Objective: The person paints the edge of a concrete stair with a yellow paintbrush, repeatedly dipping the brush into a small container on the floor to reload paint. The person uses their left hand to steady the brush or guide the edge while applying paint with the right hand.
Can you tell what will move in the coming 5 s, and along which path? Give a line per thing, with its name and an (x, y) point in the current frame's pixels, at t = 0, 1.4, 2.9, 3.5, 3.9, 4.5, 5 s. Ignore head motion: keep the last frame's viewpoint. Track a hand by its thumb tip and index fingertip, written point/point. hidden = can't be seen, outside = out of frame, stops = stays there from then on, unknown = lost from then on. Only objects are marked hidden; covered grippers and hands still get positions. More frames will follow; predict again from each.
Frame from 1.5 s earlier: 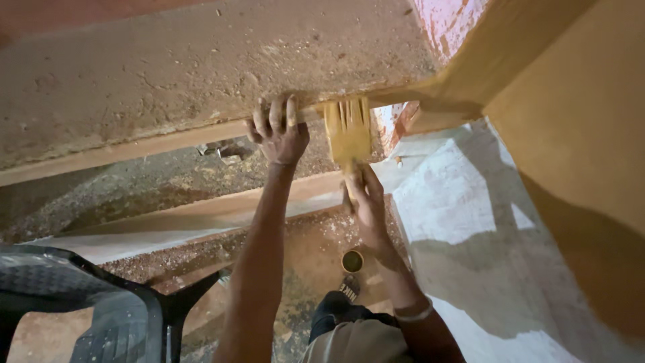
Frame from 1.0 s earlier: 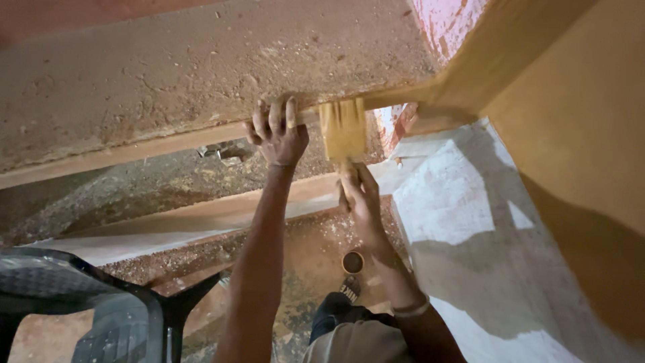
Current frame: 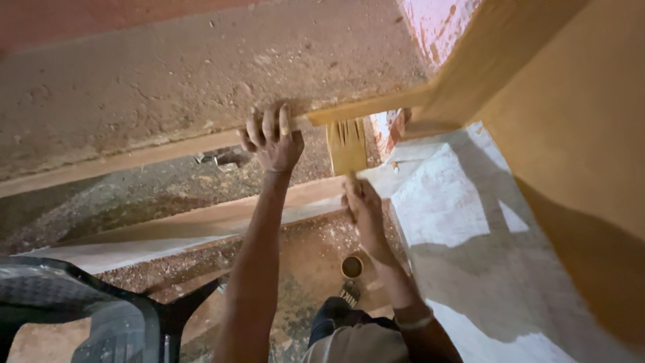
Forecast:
yellow paintbrush: (349, 161) (335, 171) (333, 161) (330, 154) (327, 154) (328, 167) (329, 167)
right hand: (352, 183)/(345, 190) (335, 184)/(328, 189) (336, 186)/(331, 191) (335, 188)/(330, 194) (334, 186)/(329, 187) (330, 187)/(326, 193) (330, 182)/(325, 188)

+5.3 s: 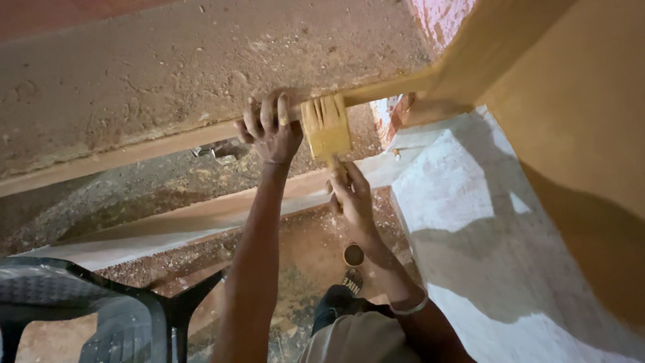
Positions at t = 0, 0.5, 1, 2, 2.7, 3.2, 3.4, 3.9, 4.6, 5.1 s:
yellow paintbrush: (330, 144) (328, 152) (331, 166) (336, 154) (334, 153) (347, 157) (349, 145) (344, 138) (338, 158) (326, 155)
left hand: (294, 107)/(282, 96) (298, 108)/(281, 97) (293, 107)/(283, 94) (288, 104)/(281, 94) (288, 105)/(283, 94) (282, 104)/(280, 94) (284, 105)/(280, 96) (284, 103)/(282, 92) (279, 133)/(279, 96) (276, 129)/(275, 94)
right hand: (337, 183)/(332, 179) (335, 179)/(331, 183) (334, 182)/(329, 186) (338, 178)/(332, 176) (339, 179)/(334, 181) (354, 170)/(344, 177) (359, 175)/(347, 173) (354, 175)/(347, 181) (344, 177)/(336, 179) (332, 174)/(324, 179)

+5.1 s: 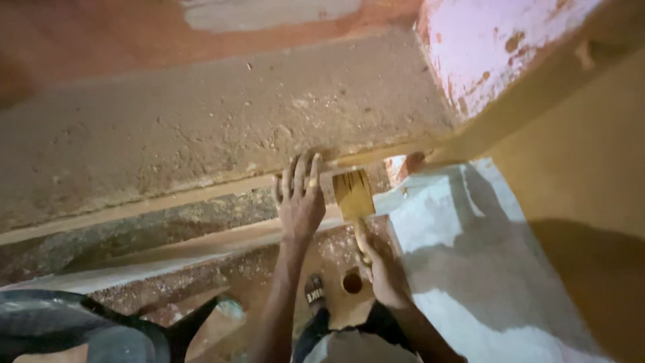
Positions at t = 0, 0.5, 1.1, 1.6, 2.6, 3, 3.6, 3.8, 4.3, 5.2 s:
yellow paintbrush: (356, 207) (362, 206) (353, 194) (350, 201) (357, 201) (357, 201) (358, 199) (366, 203) (365, 196) (370, 197)
right hand: (362, 225)/(352, 228) (368, 231)/(359, 240) (360, 235)/(350, 242) (360, 234)/(346, 244) (364, 234)/(352, 241) (365, 230)/(351, 240) (367, 231)/(355, 238) (372, 232)/(360, 238) (375, 232)/(361, 235) (379, 234)/(369, 234)

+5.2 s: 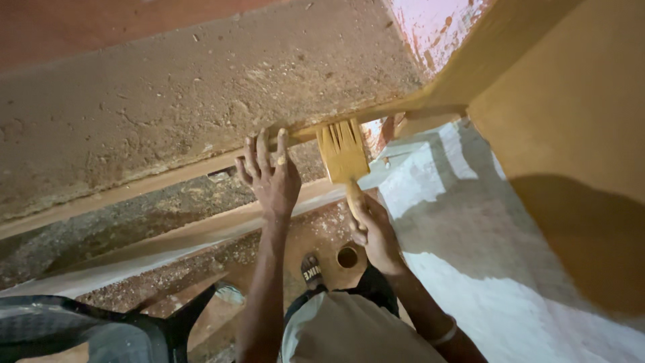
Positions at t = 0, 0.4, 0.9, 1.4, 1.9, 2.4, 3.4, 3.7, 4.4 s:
yellow paintbrush: (347, 167) (339, 172) (327, 167) (327, 171) (328, 180) (330, 175) (336, 173) (345, 168) (339, 181)
right hand: (359, 205)/(350, 206) (350, 205)/(338, 209) (340, 206)/(332, 210) (336, 201)/(330, 215) (334, 207)/(329, 215) (341, 206)/(330, 213) (348, 204)/(337, 198) (360, 203)/(343, 207) (354, 206)/(340, 196)

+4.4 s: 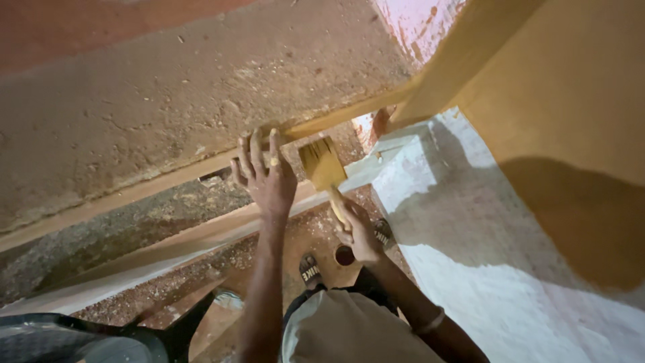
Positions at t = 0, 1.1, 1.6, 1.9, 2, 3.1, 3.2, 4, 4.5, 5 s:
yellow paintbrush: (328, 176) (359, 151) (371, 148) (385, 149) (381, 148) (390, 162) (377, 157) (333, 171) (323, 174) (320, 163)
left hand: (273, 154)/(272, 130) (319, 161)/(316, 118) (332, 159)/(336, 114) (341, 157)/(350, 111) (346, 156)/(354, 109) (346, 150)/(350, 107) (336, 152)/(330, 111) (264, 152)/(256, 131) (261, 147)/(258, 128) (260, 147)/(259, 127)
right hand: (343, 201)/(329, 191) (381, 188)/(369, 194) (392, 183)/(380, 179) (401, 182)/(386, 187) (401, 179)/(385, 188) (408, 184)/(389, 178) (400, 183)/(383, 175) (347, 193)/(333, 197) (336, 204)/(327, 193) (332, 198)/(321, 192)

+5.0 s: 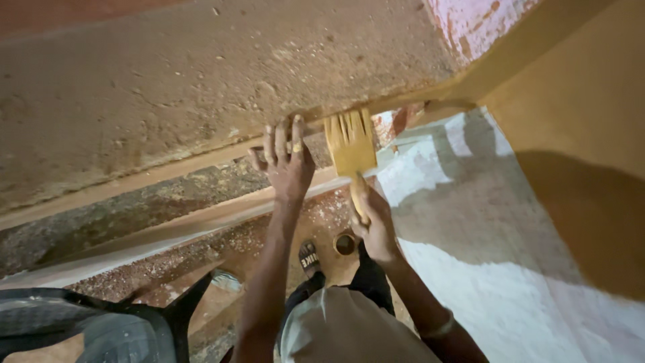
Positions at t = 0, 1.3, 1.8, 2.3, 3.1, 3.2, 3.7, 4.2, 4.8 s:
yellow paintbrush: (354, 159) (376, 151) (397, 209) (405, 244) (376, 252) (375, 250) (378, 267) (389, 262) (386, 257)
left hand: (292, 138)/(297, 117) (303, 147)/(299, 116) (306, 162)/(306, 130) (360, 227)/(344, 217) (370, 269)/(362, 255) (368, 267)/(360, 253) (355, 280)/(356, 261) stops
right hand: (365, 198)/(351, 189) (387, 186)/(372, 190) (407, 230)/(402, 237) (411, 267)/(409, 265) (377, 256)/(380, 255) (377, 256)/(377, 253) (391, 282)/(384, 274) (398, 274)/(394, 266) (398, 276)/(393, 262)

